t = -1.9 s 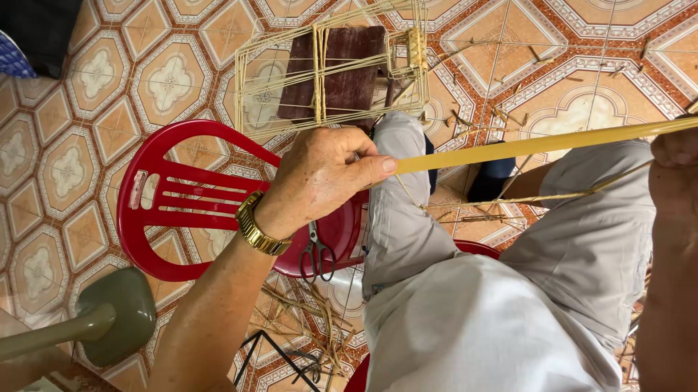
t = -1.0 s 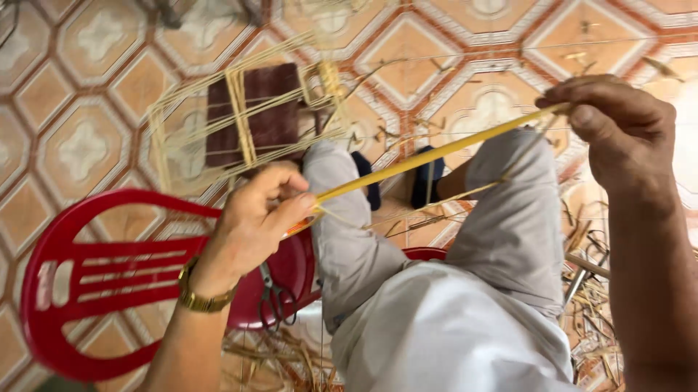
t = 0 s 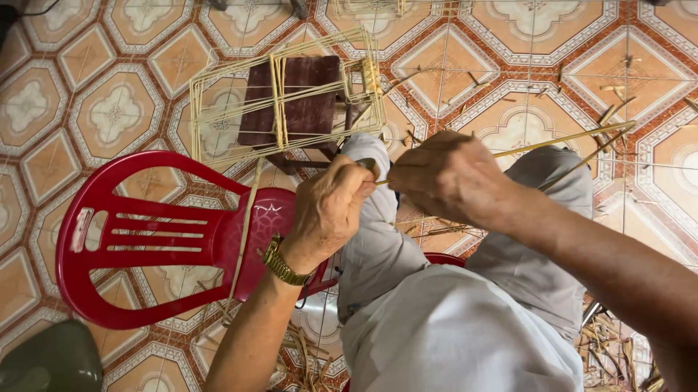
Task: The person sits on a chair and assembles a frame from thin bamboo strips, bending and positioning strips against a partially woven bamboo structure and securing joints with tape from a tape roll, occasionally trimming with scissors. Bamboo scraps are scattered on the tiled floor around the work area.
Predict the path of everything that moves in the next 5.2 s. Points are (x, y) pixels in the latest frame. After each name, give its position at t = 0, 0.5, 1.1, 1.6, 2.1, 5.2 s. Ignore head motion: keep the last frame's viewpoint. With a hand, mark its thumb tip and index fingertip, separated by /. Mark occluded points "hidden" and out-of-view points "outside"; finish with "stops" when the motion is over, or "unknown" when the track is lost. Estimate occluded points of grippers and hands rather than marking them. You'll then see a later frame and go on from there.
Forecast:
yellow-taped rectangular frame: (502, 176) (497, 170) (512, 176) (553, 145) (606, 162) (488, 203)
roll of yellow tape: (366, 169) (367, 167) (410, 143) hidden hidden hidden
left hand: (372, 183)/(366, 183) (366, 185)/(365, 177) (414, 166)/(412, 159) (512, 112)/(498, 71) (668, 117)/(629, 106) (333, 179)/(307, 168)
right hand: (407, 191)/(392, 185) (401, 190)/(385, 175) (518, 174)/(512, 145) (519, 100)/(543, 114) (657, 131)/(676, 167) unknown

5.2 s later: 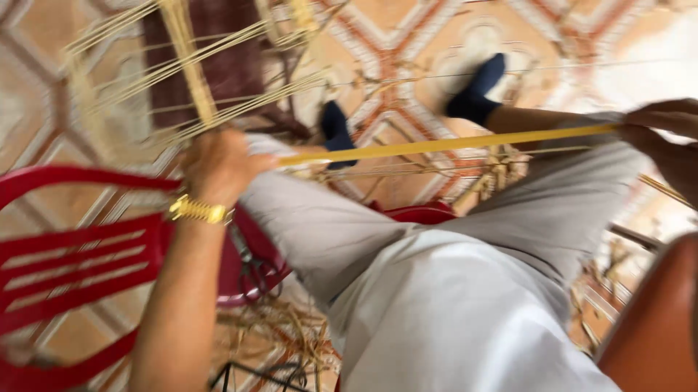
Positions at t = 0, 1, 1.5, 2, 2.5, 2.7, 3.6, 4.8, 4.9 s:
yellow-taped rectangular frame: (447, 158) (449, 166) (395, 170) (395, 167) (391, 161) (350, 152) (431, 106) (450, 142) (450, 139)
left hand: (274, 164)/(242, 156) (274, 169)/(241, 162) (271, 166)/(239, 149) (269, 162)/(248, 152) (249, 150)/(219, 142) (254, 111)/(202, 102) (390, 59)/(357, 54) (423, 148)/(404, 129) (418, 147)/(401, 125)

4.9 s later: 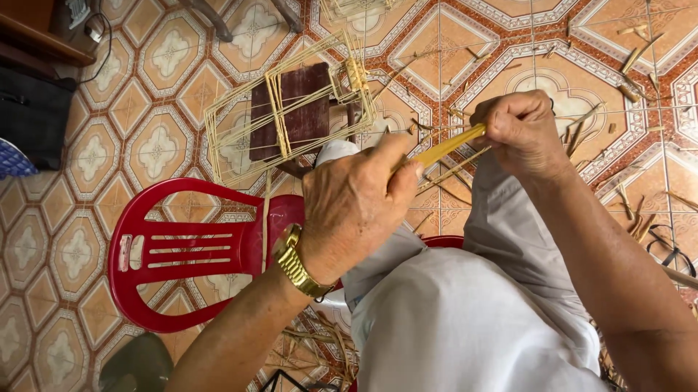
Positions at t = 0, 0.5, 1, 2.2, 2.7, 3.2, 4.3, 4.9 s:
yellow-taped rectangular frame: (449, 161) (451, 162) (462, 159) (397, 203) (417, 192) (431, 193) (431, 210) (428, 206)
roll of yellow tape: hidden (351, 163) (361, 166) (430, 169) (453, 191) (446, 244) (424, 152) (423, 150)
left hand: (414, 164)/(404, 150) (414, 175)/(402, 188) (421, 190)/(425, 174) (425, 165)/(428, 156) (435, 166)/(447, 166) (442, 245)/(453, 220) (440, 166)/(438, 194) (433, 177)/(433, 205)
right hand: (493, 124)/(492, 137) (501, 132)/(496, 139) (507, 130)/(500, 136) (451, 176)/(442, 162) (461, 224)/(454, 206) (453, 300)/(462, 271) (458, 207)/(427, 173) (450, 197)/(428, 147)

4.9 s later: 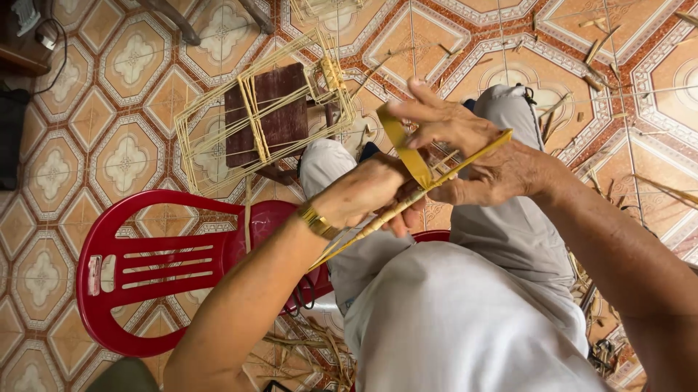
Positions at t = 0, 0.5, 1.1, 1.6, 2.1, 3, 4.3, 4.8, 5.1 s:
yellow-taped rectangular frame: (412, 201) (412, 178) (418, 168) (418, 140) (424, 130) hidden (430, 144) (414, 134) (401, 139)
roll of yellow tape: (404, 145) (401, 126) (404, 121) (456, 156) (457, 169) hidden (479, 172) (492, 174) (517, 175)
black-handled scissors: (299, 292) (299, 292) (299, 292) (299, 292) (288, 281) (280, 273) (376, 189) (361, 172) (234, 228)
left hand: (416, 171)/(418, 199) (409, 194)/(398, 158) (406, 179)/(412, 157) (408, 136)/(412, 115) (424, 122)/(428, 94) (286, 294)/(279, 288) (384, 207)/(358, 202) (351, 205)/(330, 187) (241, 220)/(232, 224)
right hand: (434, 191)/(409, 142) (427, 162)/(394, 121) (423, 167)/(397, 136) (431, 143)/(422, 134) (455, 133)/(444, 131) unknown

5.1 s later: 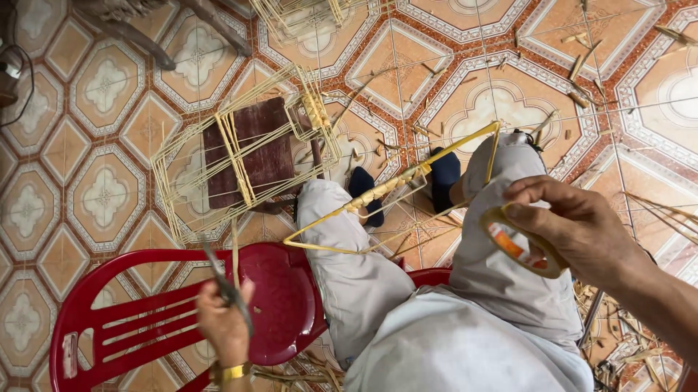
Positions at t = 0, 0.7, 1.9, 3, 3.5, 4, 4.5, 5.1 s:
yellow-taped rectangular frame: (398, 198) (404, 194) (416, 176) (383, 132) (458, 240) (484, 196) (475, 193) (469, 217)
roll of yellow tape: (523, 240) (508, 219) (511, 205) hidden hidden hidden (667, 181) (469, 237)
black-handled scissors: (227, 287) (267, 311) stops
left hand: (233, 279)/(225, 283) (342, 237)/(309, 222) (412, 136)/(402, 143) (259, 87)/(290, 117) (371, 311)/(342, 313) (346, 241)/(335, 236) (345, 248)/(339, 239) (437, 262)/(450, 256)
right hand: (519, 210)/(511, 216) (507, 182)/(502, 190) (509, 171)/(504, 177) unknown

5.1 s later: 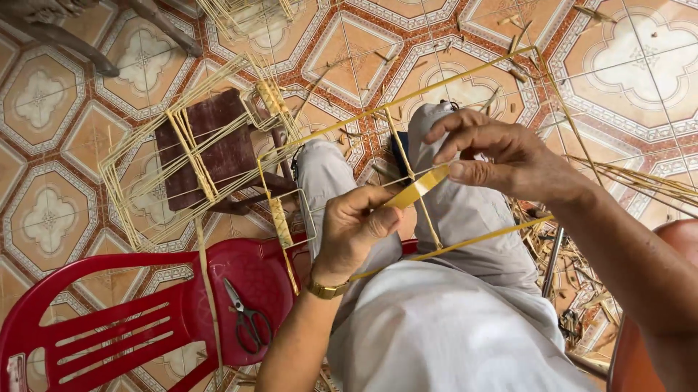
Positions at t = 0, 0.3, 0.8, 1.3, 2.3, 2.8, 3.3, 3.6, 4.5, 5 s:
yellow-taped rectangular frame: (420, 169) (420, 169) (420, 169) (420, 169) (376, 170) (408, 147) (432, 128) (375, 183) (418, 167) (404, 170)
roll of yellow tape: (418, 187) (400, 188) (419, 197) (402, 202) (274, 315) (201, 325) (280, 167) (445, 143) (492, 133) (493, 155)
left hand: (390, 214)/(403, 210) (399, 208)/(394, 200) (430, 216)/(422, 203) (407, 219)/(403, 188) (272, 327)/(275, 320) (185, 365)/(179, 356) (270, 179)/(274, 172) (448, 139)/(446, 140) (510, 149)/(497, 125) (503, 164)/(489, 156)
right hand: (453, 179)/(444, 176) (471, 150)/(449, 168) (462, 184)/(458, 189) (434, 195)/(434, 200) (259, 200)/(270, 204) unknown

